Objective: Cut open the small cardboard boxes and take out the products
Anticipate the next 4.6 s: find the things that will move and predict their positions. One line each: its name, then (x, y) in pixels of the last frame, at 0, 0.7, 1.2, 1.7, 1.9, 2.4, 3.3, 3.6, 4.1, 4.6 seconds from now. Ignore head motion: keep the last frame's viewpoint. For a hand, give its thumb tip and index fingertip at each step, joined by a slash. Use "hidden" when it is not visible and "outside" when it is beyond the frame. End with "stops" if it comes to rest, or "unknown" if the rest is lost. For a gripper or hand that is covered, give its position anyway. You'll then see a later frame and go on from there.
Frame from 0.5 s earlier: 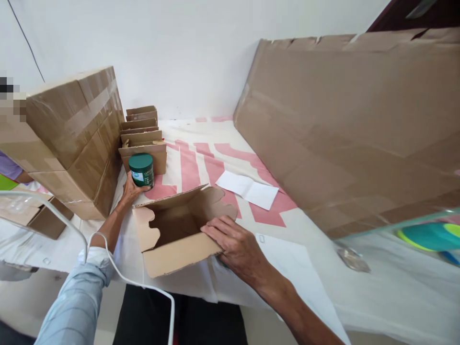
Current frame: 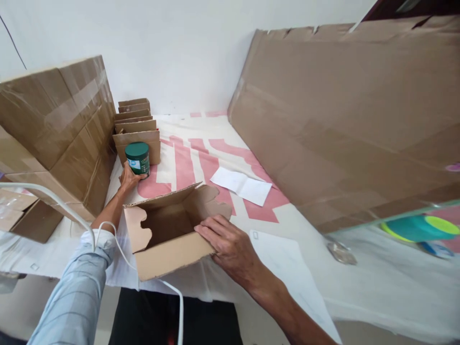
small empty cardboard box: (175, 230) (170, 225) (148, 260) (145, 285) (143, 278) (144, 268) (166, 263) (162, 253) (140, 227) (136, 225)
left hand: (146, 176)/(133, 164) (115, 263)/(116, 200) (118, 273)/(102, 207) (116, 296)/(101, 229) (114, 285)/(109, 227) (116, 279)/(115, 230) (136, 292)/(115, 235) (132, 278)/(119, 230) (129, 252)/(127, 257) (151, 246)/(152, 250)
right hand: (215, 232)/(195, 233) (208, 239)/(188, 233) (187, 274)/(163, 260) (191, 302)/(166, 288) (191, 288)/(178, 274) (186, 251)/(183, 227) (213, 272)/(246, 248) (189, 274)/(190, 255) (168, 249)/(165, 231) (179, 251)/(174, 231)

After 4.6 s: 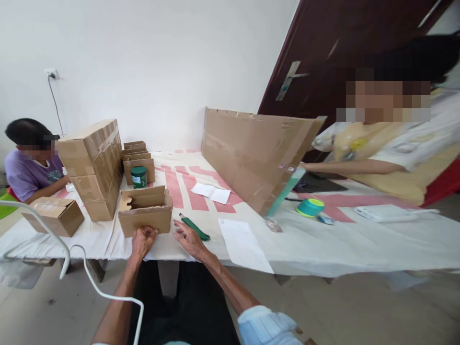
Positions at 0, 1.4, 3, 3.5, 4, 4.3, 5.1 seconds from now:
small empty cardboard box: (146, 213) (140, 184) stops
small taped cardboard box: hidden hidden hidden (74, 222) (74, 222) (74, 222) (101, 229)
left hand: (156, 231)/(156, 236) (146, 196)/(144, 204) (149, 202)/(148, 200) (154, 228)/(154, 224) (134, 242)/(136, 238) (97, 231)/(84, 220) (119, 234)/(110, 222)
right hand: (176, 234)/(171, 222) (200, 236)/(197, 228) (200, 237)/(198, 230) (196, 236)/(197, 230) stops

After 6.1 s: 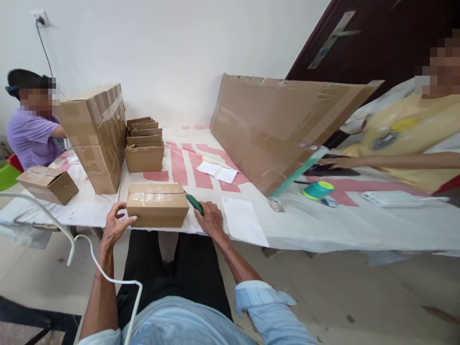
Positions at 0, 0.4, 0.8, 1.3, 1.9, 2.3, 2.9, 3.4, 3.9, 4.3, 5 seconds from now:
small taped cardboard box: (157, 205) (156, 206) (163, 207) (163, 208) (147, 203) (150, 209) (153, 210) (162, 198) (175, 194) stops
small white sticker: hidden hidden hidden (143, 206) (145, 200) (147, 191) (150, 193) (192, 179) (251, 202) (239, 195) (231, 197)
left hand: (134, 216)/(127, 204) (140, 222)/(133, 199) (151, 226)/(138, 198) (158, 225)/(142, 198) (164, 221)/(146, 191) (171, 221)/(152, 191) (173, 221)/(155, 188) (157, 217)/(140, 189) (143, 213)/(129, 192) stops
right hand: (198, 210)/(198, 204) (198, 210)/(198, 205) (201, 213)/(199, 209) (200, 215)/(198, 212) (160, 197)/(156, 193) (155, 200)/(153, 200) (154, 189)/(155, 197) (197, 176)/(198, 183) (251, 203)/(249, 207) (240, 195)/(238, 199) (233, 197)/(231, 202)

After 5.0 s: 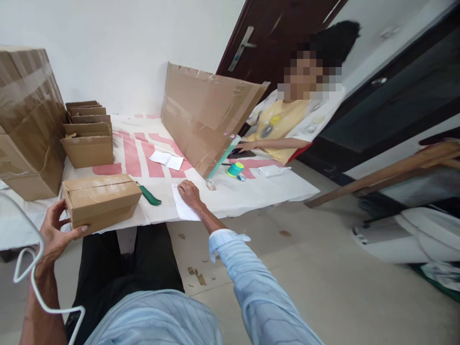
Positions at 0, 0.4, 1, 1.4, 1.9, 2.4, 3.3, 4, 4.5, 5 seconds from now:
green utility knife: (149, 196) (149, 196) (149, 196) (149, 196) (149, 196) (149, 196) (145, 198) (149, 201) (119, 196) (102, 207)
small taped cardboard box: (101, 202) (101, 202) (100, 202) (100, 205) (100, 206) (105, 211) (87, 221) (112, 215) (115, 217) (115, 218)
left hand: (87, 224)/(67, 202) (86, 224)/(67, 202) (86, 225)/(67, 202) (86, 227)/(67, 206) (82, 223)/(62, 199) (84, 233)/(67, 210) (44, 250)/(39, 221) (90, 237)/(79, 210) (95, 241)/(82, 212) (97, 244)/(84, 214)
right hand: (179, 187)/(178, 191) (179, 185)/(178, 188) (180, 188)/(178, 189) (180, 188)/(177, 189) (185, 188)/(180, 188) (157, 199)/(157, 196) (150, 205)/(151, 199) (153, 203)/(152, 201) (136, 192)/(138, 191) (119, 202)/(121, 202)

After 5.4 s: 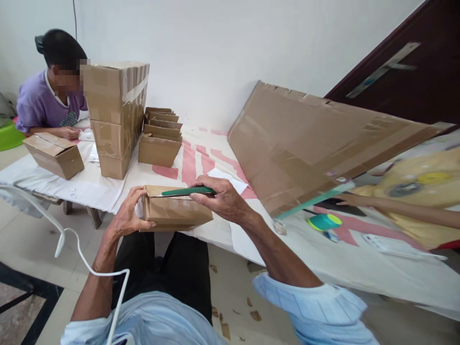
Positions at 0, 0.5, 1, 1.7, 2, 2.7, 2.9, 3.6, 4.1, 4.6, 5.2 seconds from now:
green utility knife: (190, 192) (184, 190) (215, 191) (203, 205) (206, 205) (215, 208) stops
small taped cardboard box: (175, 209) (176, 208) (167, 205) (174, 199) (173, 198) (172, 200) (171, 199) (172, 200) (170, 203) (182, 195) (182, 195)
purple tissue pack: hidden hidden hidden hidden hidden (164, 200) (164, 200) (164, 201) (174, 190) (193, 167) (176, 151)
left hand: (153, 223)/(151, 194) (153, 223)/(151, 195) (146, 219)/(143, 191) (147, 214)/(141, 175) (147, 214)/(141, 175) (147, 212)/(141, 177) (147, 212)/(141, 177) (149, 214)/(143, 178) (149, 211)/(143, 175) (151, 184)/(148, 161) (166, 166)/(159, 137)
right hand: (190, 194)/(188, 194) (184, 193)/(182, 195) (212, 194)/(208, 195) (206, 202)/(201, 196) (189, 193)/(183, 191) (179, 211)/(173, 213) (181, 203)/(182, 207) (170, 209)/(180, 206) (184, 183)/(191, 191) (216, 162)/(222, 175) (192, 157)/(190, 143)

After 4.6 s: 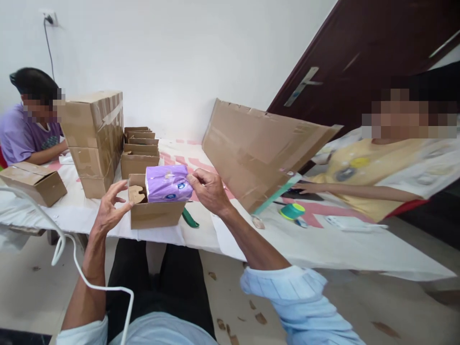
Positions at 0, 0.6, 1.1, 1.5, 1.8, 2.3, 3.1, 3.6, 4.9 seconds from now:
small taped cardboard box: (156, 208) (156, 208) (156, 208) (156, 208) (156, 208) (156, 208) (156, 208) (156, 208) (166, 181)
purple tissue pack: (168, 183) (153, 170) (152, 182) (150, 167) (142, 172) (142, 176) (154, 173) (130, 144) hidden
left hand: (135, 203)/(130, 182) (144, 185)/(136, 159) (146, 186)/(143, 177) (145, 180)/(137, 156) (138, 189)/(134, 162) unknown
right hand: (187, 176)/(195, 187) (167, 174)/(165, 161) (159, 184)/(155, 176) (168, 173)/(165, 155) (162, 188)/(165, 163) (156, 196)/(160, 174) (166, 173)/(163, 163) (175, 187)/(174, 185) (177, 186)/(181, 193)

